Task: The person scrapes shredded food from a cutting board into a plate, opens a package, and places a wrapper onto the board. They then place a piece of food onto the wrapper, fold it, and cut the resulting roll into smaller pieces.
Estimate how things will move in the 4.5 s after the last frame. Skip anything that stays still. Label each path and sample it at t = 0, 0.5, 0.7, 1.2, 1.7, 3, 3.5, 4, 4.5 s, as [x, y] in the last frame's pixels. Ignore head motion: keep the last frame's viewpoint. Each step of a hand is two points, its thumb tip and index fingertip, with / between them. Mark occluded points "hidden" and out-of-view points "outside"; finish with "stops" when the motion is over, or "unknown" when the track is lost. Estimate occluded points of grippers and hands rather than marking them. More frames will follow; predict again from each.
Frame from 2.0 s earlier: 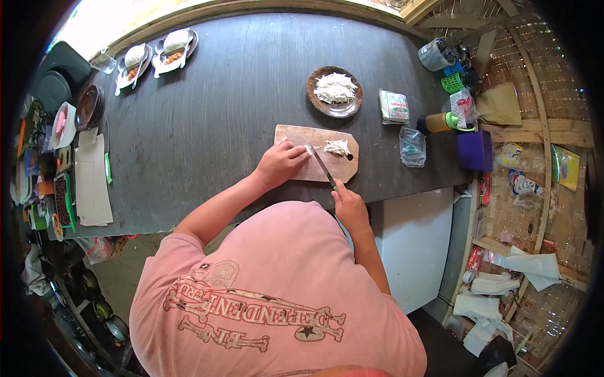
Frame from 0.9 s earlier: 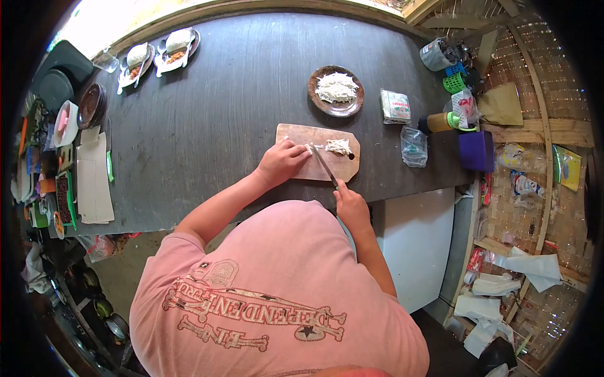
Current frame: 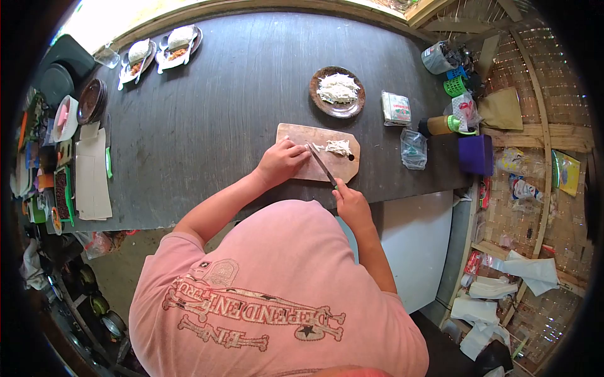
kitchen knife with green handle: [326, 170] [318, 160] [326, 174] [325, 170] [325, 169] [323, 170] [325, 169] [321, 164] [325, 170]
right hand: [334, 190]/[337, 177] [324, 180]/[327, 167] [333, 194]/[336, 181] [331, 190]/[334, 177] [333, 188]/[336, 175] [330, 189]/[333, 176] [332, 188]/[336, 176] [328, 183]/[331, 171] [332, 188]/[334, 175]

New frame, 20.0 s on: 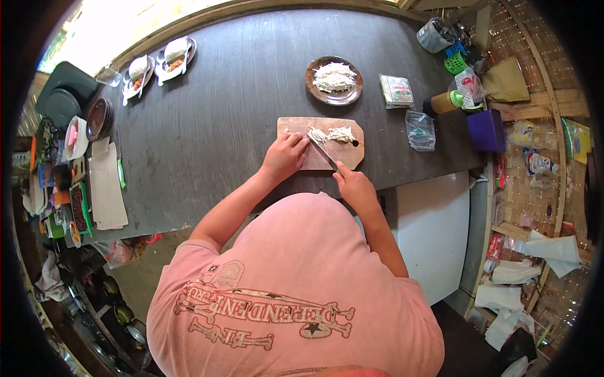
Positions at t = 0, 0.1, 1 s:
kitchen knife with green handle: [326, 156] [324, 154] [369, 148]
right hand: [335, 172]/[338, 161] [334, 171]/[337, 159] [372, 168]/[375, 153]

